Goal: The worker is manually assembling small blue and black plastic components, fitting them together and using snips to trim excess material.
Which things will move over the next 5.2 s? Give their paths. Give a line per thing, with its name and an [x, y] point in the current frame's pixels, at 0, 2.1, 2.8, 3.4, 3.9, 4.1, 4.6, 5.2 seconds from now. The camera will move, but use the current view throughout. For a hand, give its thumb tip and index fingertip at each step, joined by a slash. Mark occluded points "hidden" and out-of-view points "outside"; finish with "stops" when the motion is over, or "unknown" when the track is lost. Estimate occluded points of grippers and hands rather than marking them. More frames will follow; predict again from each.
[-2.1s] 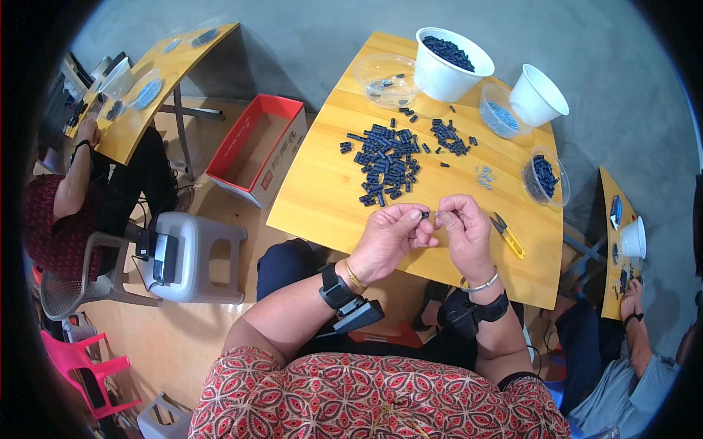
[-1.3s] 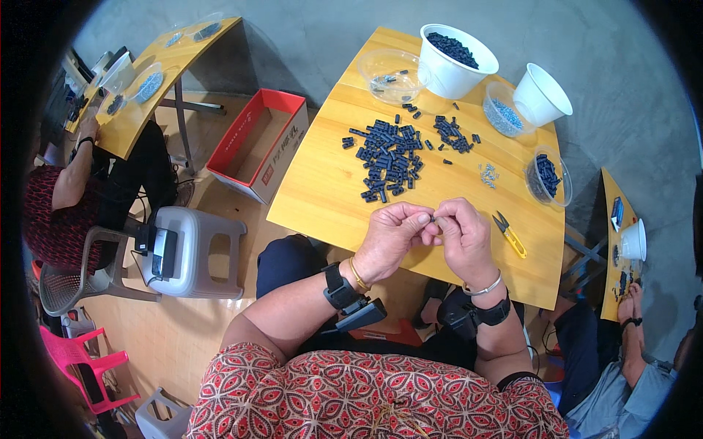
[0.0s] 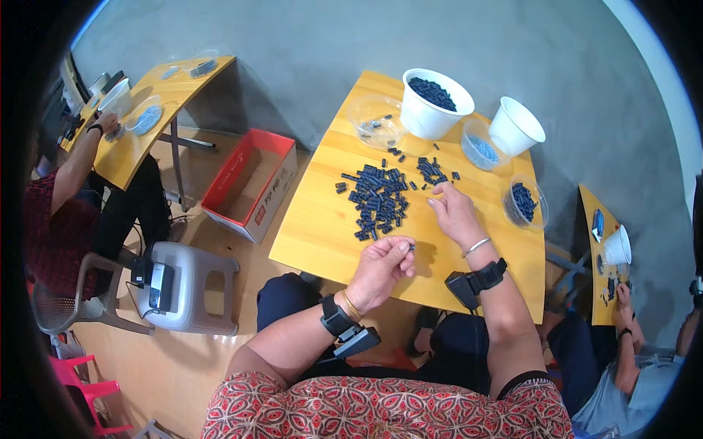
small black plastic sleeve: [411, 247] hidden [420, 258] [419, 255] [424, 255] hidden hidden hidden
right hand: [433, 203]/[436, 196] [428, 255]/[429, 253] [429, 263]/[431, 263] [425, 256]/[425, 251] [428, 262]/[431, 258] [431, 265]/[434, 260] [446, 263]/[443, 257] [440, 247]/[432, 241]

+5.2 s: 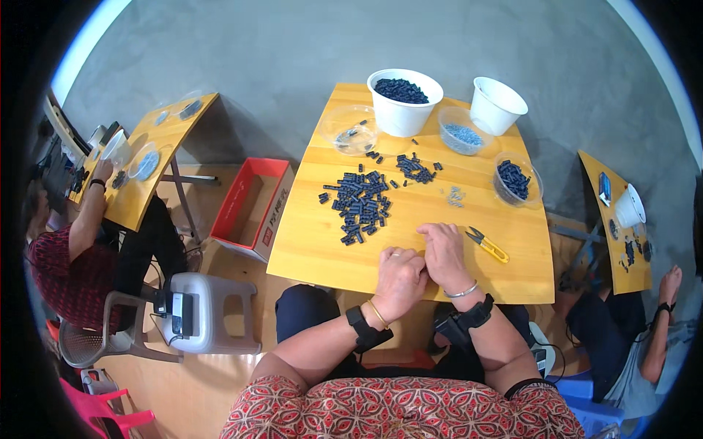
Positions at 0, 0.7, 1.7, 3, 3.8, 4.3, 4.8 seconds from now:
small black plastic sleeve: [393, 183] [393, 183] [393, 183] [393, 183] [398, 213] [402, 235] [409, 256]
left hand: [422, 272]/[420, 272] [418, 273]/[418, 276] [402, 246]/[410, 253] [417, 265]/[425, 261] [407, 268]/[418, 265] [393, 253]/[404, 249] [401, 257]/[407, 258]
right hand: [429, 239]/[421, 234] [424, 240]/[424, 244] [420, 250]/[420, 244] [495, 174]/[495, 167] [397, 187]/[399, 182] [408, 242]/[407, 237] [472, 213]/[473, 210]

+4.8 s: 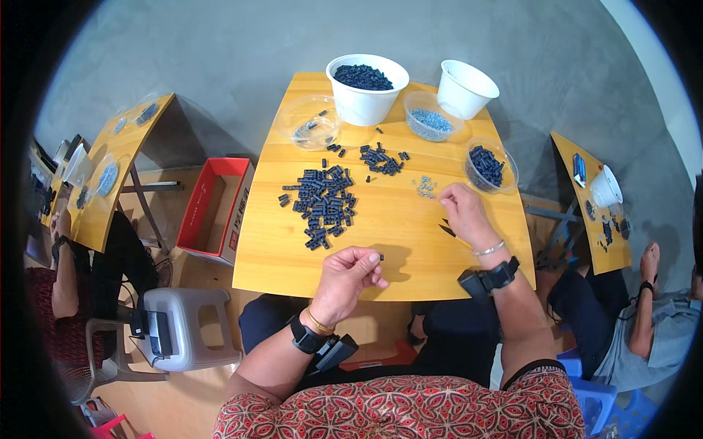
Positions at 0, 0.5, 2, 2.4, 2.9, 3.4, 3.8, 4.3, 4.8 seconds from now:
small black plastic sleeve: [380, 257] [371, 249] [368, 245] [366, 247] [362, 247] [370, 247] [374, 252] [365, 242] [361, 245]
tiny light blue insert: hidden hidden [385, 232] [376, 245] [381, 242] [377, 244] [378, 252] [370, 240] [366, 242]
left hand: [371, 258]/[378, 258] [362, 252]/[372, 254] [362, 251]/[369, 241] [370, 254]/[373, 241] [367, 255]/[374, 242] [371, 256]/[373, 244] [372, 258]/[375, 252] [364, 249]/[369, 244] [365, 253]/[367, 251]
right hand: [444, 203]/[444, 201] [437, 197]/[439, 196] [387, 232]/[385, 228] [378, 247]/[378, 243] [385, 243]/[383, 240] [384, 245]/[382, 243] [390, 253]/[379, 249] [382, 249]/[376, 223] [359, 282]/[361, 231]

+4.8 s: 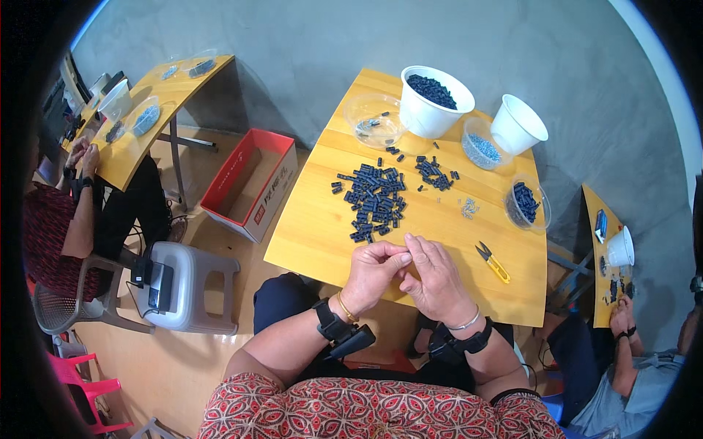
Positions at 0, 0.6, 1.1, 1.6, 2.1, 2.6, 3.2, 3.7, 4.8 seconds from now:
small black plastic sleeve: [407, 249] [403, 251] [409, 248] [413, 252] [414, 254] [415, 261] [415, 251] [417, 254] [429, 267]
small black plastic cap: hidden hidden [435, 233] [426, 253] [420, 254] [420, 253] [419, 251] [423, 255] [434, 269]
left hand: [406, 258]/[408, 257] [398, 257]/[405, 252] [399, 252]/[409, 245] [405, 255]/[412, 248] [408, 257]/[415, 251] [408, 262]/[415, 260] [407, 254]/[414, 251] [408, 254]/[417, 249] [422, 271]/[425, 266]
right hand: [397, 284]/[411, 236] [424, 194]/[426, 190] [436, 239]/[429, 236] [430, 253]/[429, 253] [424, 254]/[424, 254] [421, 261]/[423, 262] [430, 256]/[429, 250] [427, 262]/[430, 257] [433, 274]/[436, 271]

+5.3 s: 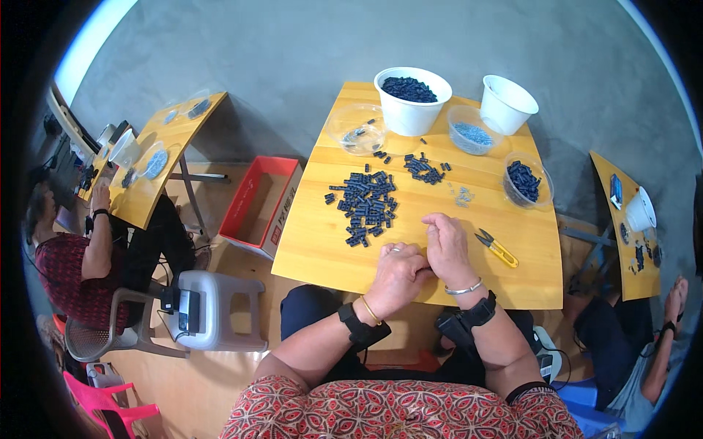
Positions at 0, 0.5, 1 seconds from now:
right hand: [431, 230]/[426, 224] [430, 241]/[423, 237] [426, 244]/[427, 248]

